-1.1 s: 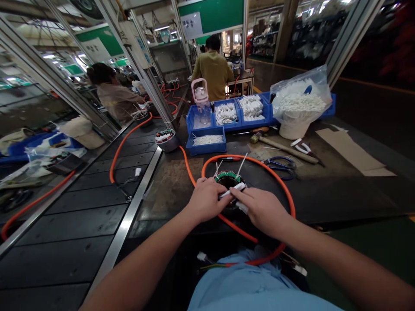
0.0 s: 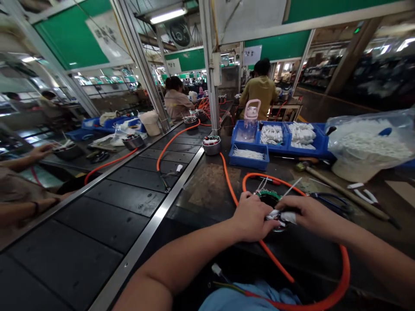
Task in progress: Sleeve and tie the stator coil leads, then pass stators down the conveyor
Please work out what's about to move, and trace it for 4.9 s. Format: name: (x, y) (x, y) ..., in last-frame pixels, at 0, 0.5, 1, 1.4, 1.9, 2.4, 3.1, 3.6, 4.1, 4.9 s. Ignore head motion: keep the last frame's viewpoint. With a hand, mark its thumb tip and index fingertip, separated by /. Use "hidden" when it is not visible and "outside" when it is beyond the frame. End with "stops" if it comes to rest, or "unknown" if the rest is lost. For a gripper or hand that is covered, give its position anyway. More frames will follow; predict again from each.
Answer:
stator with orange cable: (271, 210) (262, 213) (267, 210) (265, 209) (271, 208) (274, 204) hidden hidden (268, 199) (274, 207)
left hand: (281, 228)/(270, 221) (271, 229)/(262, 219) (280, 229)/(272, 219) (278, 229)/(273, 215) (279, 225)/(279, 207) (279, 221)/(283, 204) unknown
right hand: (286, 215)/(276, 215) (274, 217)/(265, 214) (281, 219)/(275, 213) (281, 218)/(274, 210) (286, 221)/(277, 206) (307, 211)/(298, 196) (298, 144)/(302, 143) (300, 146)/(304, 146) (307, 143)/(307, 143) (317, 208)/(311, 204)

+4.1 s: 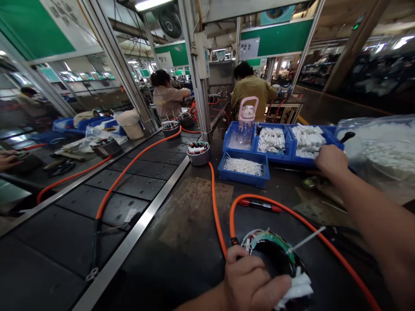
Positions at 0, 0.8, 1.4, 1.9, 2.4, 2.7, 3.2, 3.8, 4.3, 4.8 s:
stator with orange cable: (274, 266) (273, 261) (274, 260) (275, 263) (272, 259) (271, 257) (276, 268) (275, 269) (269, 261) (269, 263)
white insulating sleeve: hidden (327, 296) outside outside (290, 308) (285, 297) (285, 310) outside outside outside
left hand: (285, 297)/(290, 283) outside/(296, 289) outside/(289, 281) outside/(287, 280) outside/(293, 302) outside/(289, 310) outside outside outside/(305, 303) outside/(300, 307)
right hand: (320, 156)/(319, 155) outside/(355, 294) outside/(324, 306) outside outside/(295, 273) (319, 309)/(293, 281) (312, 309)/outside outside/(342, 302) outside (327, 281)/(320, 288)

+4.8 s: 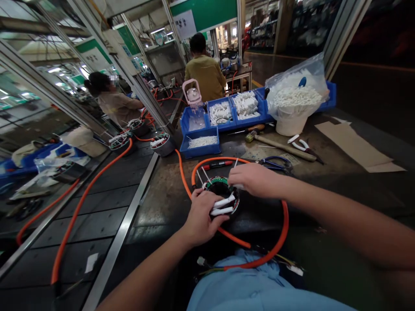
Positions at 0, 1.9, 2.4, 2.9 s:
stator with orange cable: (220, 196) (224, 204) (222, 201) (225, 205)
left hand: (228, 217)/(225, 204) (213, 225)/(198, 188) (187, 204)/(179, 192) (187, 210)/(191, 198)

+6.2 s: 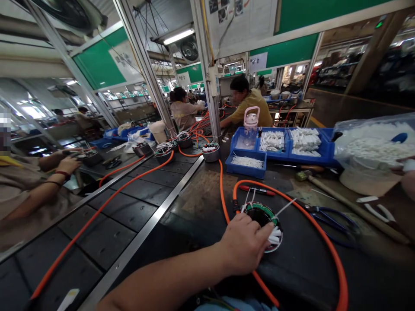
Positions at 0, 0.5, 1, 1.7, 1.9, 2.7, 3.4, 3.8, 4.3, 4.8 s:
white cable tie: hidden hidden hidden hidden hidden hidden (292, 279) (287, 278) (283, 261) (280, 245)
left hand: (271, 246)/(274, 226) (271, 248)/(274, 227) (270, 247)/(274, 226) (269, 247)/(273, 225) (269, 248)/(272, 226) (270, 248)/(272, 226) (268, 238)/(274, 224) (269, 237)/(273, 223) (268, 236)/(273, 213) (267, 239)/(282, 235)

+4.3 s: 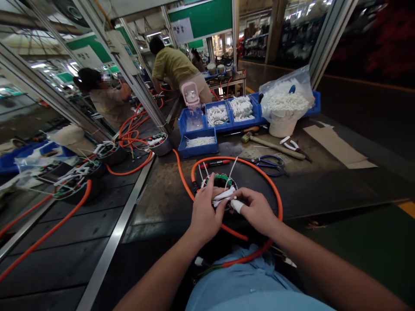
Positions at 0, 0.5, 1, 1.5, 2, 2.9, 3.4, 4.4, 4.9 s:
white cable tie: (240, 212) (235, 202) hidden hidden hidden (221, 181) stops
left hand: (225, 200)/(223, 179) (225, 203)/(234, 193) (225, 204)/(233, 194) (224, 206)/(227, 196) (233, 212)/(220, 205) (223, 211)/(223, 199) (222, 214)/(220, 200) (226, 211)/(226, 195) (230, 213)/(227, 198)
right hand: (232, 204)/(230, 201) (236, 209)/(241, 203) (235, 201)/(235, 203) (226, 183)/(229, 187) (232, 192)/(231, 196) (248, 204)/(231, 186) (247, 192)/(228, 184) unknown

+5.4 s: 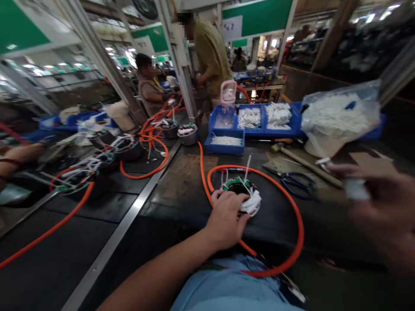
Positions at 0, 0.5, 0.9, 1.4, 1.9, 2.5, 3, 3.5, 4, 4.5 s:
stator with orange cable: (240, 197) (243, 197) (243, 197) (244, 197) (243, 196) (240, 202) (239, 196) (239, 198) (247, 195) (249, 195)
white cable tie: hidden (269, 237) (261, 229) (259, 213) (258, 211) hidden hidden hidden hidden hidden
wooden-handled mallet: (305, 162) (305, 162) (305, 162) (305, 162) (305, 162) (305, 162) (305, 162) (305, 162) (299, 159) (319, 226)
left hand: (248, 217)/(250, 201) (246, 213)/(248, 195) (248, 212)/(246, 186) (250, 211)/(256, 204) (249, 212)/(256, 204) (247, 216)/(249, 206) (253, 223)/(242, 211) (239, 216)/(243, 206) (257, 224)/(251, 205) (258, 221)/(247, 210)

